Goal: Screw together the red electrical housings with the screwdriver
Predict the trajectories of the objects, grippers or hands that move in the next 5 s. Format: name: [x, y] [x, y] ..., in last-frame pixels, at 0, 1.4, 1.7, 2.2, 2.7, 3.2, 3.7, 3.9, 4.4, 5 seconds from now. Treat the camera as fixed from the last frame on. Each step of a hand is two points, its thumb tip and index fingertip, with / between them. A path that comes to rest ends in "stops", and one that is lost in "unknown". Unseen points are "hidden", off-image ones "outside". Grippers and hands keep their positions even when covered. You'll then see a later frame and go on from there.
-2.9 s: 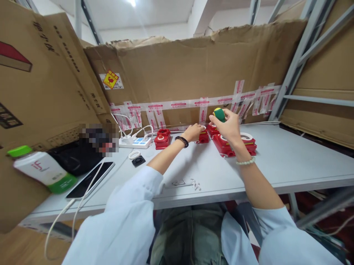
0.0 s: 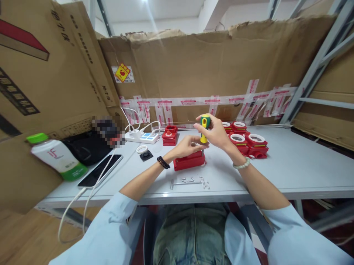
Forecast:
green and yellow screwdriver: [205, 130] [206, 130] [206, 129] [216, 124] [216, 125] [210, 122] [204, 128] [204, 128] [202, 128] [201, 128]
left hand: [209, 148]/[208, 146] [208, 146]/[206, 144] [209, 148]/[203, 146] [205, 149]/[203, 149] [189, 176]/[193, 180] [195, 160]/[193, 140] [194, 166]/[197, 147] [194, 166]/[197, 147] [195, 166]/[197, 147] [203, 143]/[202, 142]
right hand: [195, 126]/[197, 121] [198, 122]/[201, 120] [199, 123]/[206, 123] [213, 111]/[217, 114] [214, 112]/[217, 114] [206, 111]/[212, 111] [201, 119]/[205, 116] [200, 119]/[205, 117] [196, 120]/[199, 114] [196, 127]/[194, 117]

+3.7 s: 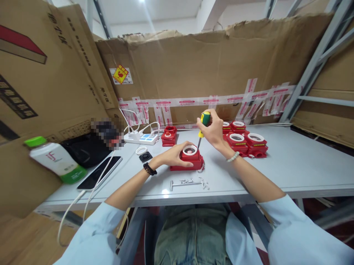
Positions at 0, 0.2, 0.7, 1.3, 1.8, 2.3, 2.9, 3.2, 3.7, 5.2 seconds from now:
green and yellow screwdriver: [202, 128] [202, 128] [200, 128] [199, 129] [201, 129] [200, 129] [198, 128] [201, 128] [198, 127] [218, 119]
left hand: [193, 167]/[196, 147] [193, 166]/[196, 147] [194, 166]/[196, 148] [202, 144]/[201, 142] [205, 141]/[198, 142] [204, 142]/[199, 143] [203, 141]/[200, 140] [203, 142]/[198, 137] [203, 141]/[199, 140] [192, 173]/[191, 173]
right hand: [199, 119]/[203, 116] [198, 119]/[203, 117] [194, 120]/[198, 115] [194, 127]/[192, 118] [193, 122]/[198, 118] [192, 122]/[196, 119] [190, 122]/[195, 121] [191, 122]/[196, 119] [190, 122]/[196, 119] [215, 105]/[219, 111]

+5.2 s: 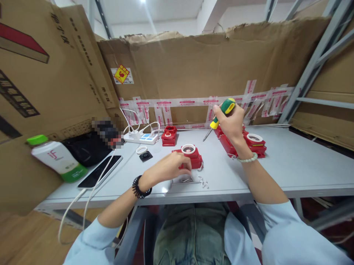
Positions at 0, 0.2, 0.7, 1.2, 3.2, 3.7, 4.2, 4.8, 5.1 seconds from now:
green and yellow screwdriver: [218, 119] [216, 120] [217, 121] [195, 129] [187, 135] stops
red housing cover with white rings: [187, 152] [187, 152] [187, 152] [197, 153] stops
red housing base: [190, 163] [190, 163] [190, 163] [198, 162] stops
left hand: [192, 172]/[191, 173] [190, 176]/[191, 179] [179, 161]/[179, 147] [193, 164]/[189, 154] [194, 154]/[188, 154] [194, 152]/[190, 151] [193, 151]/[188, 153] [191, 150]/[190, 148] [191, 151]/[186, 147]
right hand: [215, 106]/[219, 111] [211, 109]/[217, 113] [212, 109]/[217, 111] [189, 119]/[194, 115] [179, 134]/[181, 128] [180, 132]/[183, 126] [179, 131]/[183, 124] [179, 130]/[186, 126] [178, 131]/[190, 129]

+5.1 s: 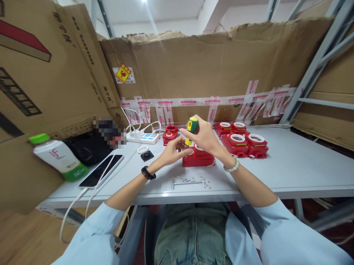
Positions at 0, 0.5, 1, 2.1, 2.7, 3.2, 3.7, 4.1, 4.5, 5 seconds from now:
green and yellow screwdriver: [190, 133] [195, 128] [203, 127] [191, 129] [189, 130] stops
left hand: [192, 151]/[187, 147] [188, 152]/[185, 153] [194, 178]/[196, 180] [197, 163]/[191, 152] [197, 163]/[190, 153] [197, 163]/[188, 154] [195, 157]/[193, 147] [191, 146]/[190, 147] [193, 147]/[187, 147] [194, 146]/[187, 146]
right hand: [180, 131]/[192, 129] [187, 120]/[198, 121] [196, 117]/[204, 119] [185, 122]/[193, 123] [183, 123]/[188, 115] unknown

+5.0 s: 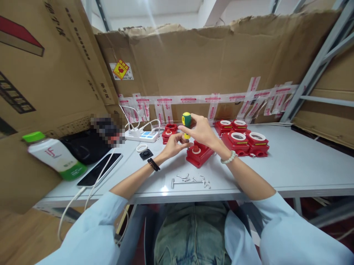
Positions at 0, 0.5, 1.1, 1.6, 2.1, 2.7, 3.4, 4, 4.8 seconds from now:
green and yellow screwdriver: [186, 128] [188, 127] [190, 127] [191, 127] [194, 126] [207, 119] [216, 117] [233, 109] [213, 138]
red housing cover with white rings: [199, 150] [198, 150] [199, 149] [199, 149] [200, 148] [200, 148] [202, 146] [189, 135] [176, 136]
left hand: [194, 145]/[187, 144] [193, 144]/[188, 142] [193, 144]/[187, 143] [192, 143]/[189, 141] [189, 148]/[187, 149] [196, 175]/[197, 174] [207, 158]/[199, 138] [189, 148]/[187, 129] [178, 145]/[176, 132]
right hand: [180, 126]/[187, 126] [181, 124]/[187, 123] [182, 124]/[187, 123] [182, 123]/[191, 122] [185, 119]/[194, 119] [201, 106]/[208, 108] [210, 107]/[215, 107] [220, 104]/[221, 105] [196, 139]/[199, 140]

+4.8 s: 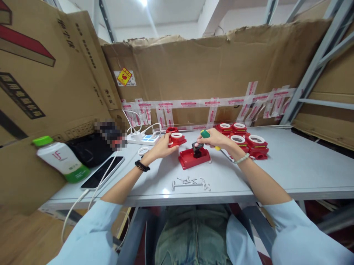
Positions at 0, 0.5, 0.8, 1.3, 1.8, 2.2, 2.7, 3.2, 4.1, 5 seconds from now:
green and yellow screwdriver: [212, 141] [223, 134] [217, 137] [209, 143] [211, 142] [208, 139] [207, 140] [196, 144] [207, 135] [213, 141]
red housing cover with white rings: [176, 139] [184, 147] [186, 147] [174, 152] [174, 152] [174, 152] [174, 152] [174, 152] [174, 151] [193, 135]
black square plate: [197, 146] [205, 132] [199, 138] [193, 141] [191, 140] [187, 140] [186, 141] [179, 150] [150, 162] hidden
small white round cap: [196, 144] [204, 130] [199, 136] [191, 138] hidden hidden hidden hidden hidden hidden
left hand: [179, 148]/[176, 135] [185, 154]/[183, 141] [190, 154]/[185, 140] [197, 144]/[197, 134] [189, 139]/[190, 131] [149, 149]/[146, 146] [155, 155]/[155, 151] [181, 158]/[185, 142] [174, 147]/[174, 139] [188, 135]/[187, 123]
right hand: [196, 142]/[198, 143] [204, 127]/[207, 128] [199, 134]/[201, 133] [191, 137]/[196, 139] [194, 141]/[196, 138] [194, 141]/[194, 140] [194, 142]/[193, 141] [187, 149]/[185, 148] [199, 138]/[201, 137] [194, 134]/[192, 129]

